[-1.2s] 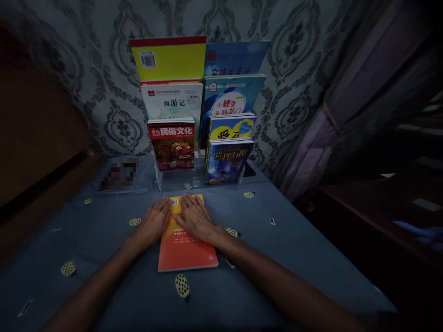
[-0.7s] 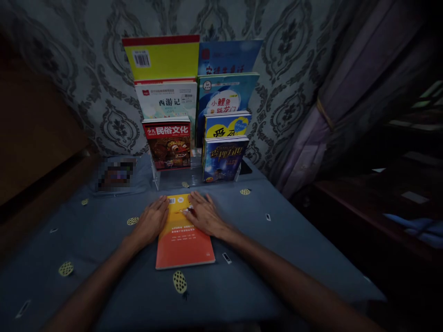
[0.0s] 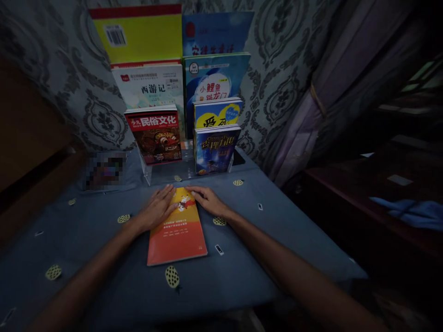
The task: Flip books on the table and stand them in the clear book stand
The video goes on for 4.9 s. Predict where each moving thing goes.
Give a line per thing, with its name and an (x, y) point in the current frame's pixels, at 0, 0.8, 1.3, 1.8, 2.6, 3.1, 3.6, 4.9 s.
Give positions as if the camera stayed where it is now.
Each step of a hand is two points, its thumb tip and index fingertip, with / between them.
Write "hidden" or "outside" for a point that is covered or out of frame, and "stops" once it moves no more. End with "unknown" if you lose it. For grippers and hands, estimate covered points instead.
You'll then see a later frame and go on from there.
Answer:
left hand: (178, 204)/(176, 190) (184, 201)/(185, 188) (184, 199)/(185, 186) (183, 199)/(191, 189) (186, 201)/(193, 193) (188, 206)/(196, 198) (190, 212)/(197, 205) (198, 245)/(208, 234)
right hand: (191, 193)/(182, 188) (187, 201)/(181, 190) (186, 198)/(178, 187) (189, 215)/(185, 198) (190, 226)/(186, 205) (194, 235)/(190, 213) (196, 243)/(190, 221) (208, 260)/(196, 248)

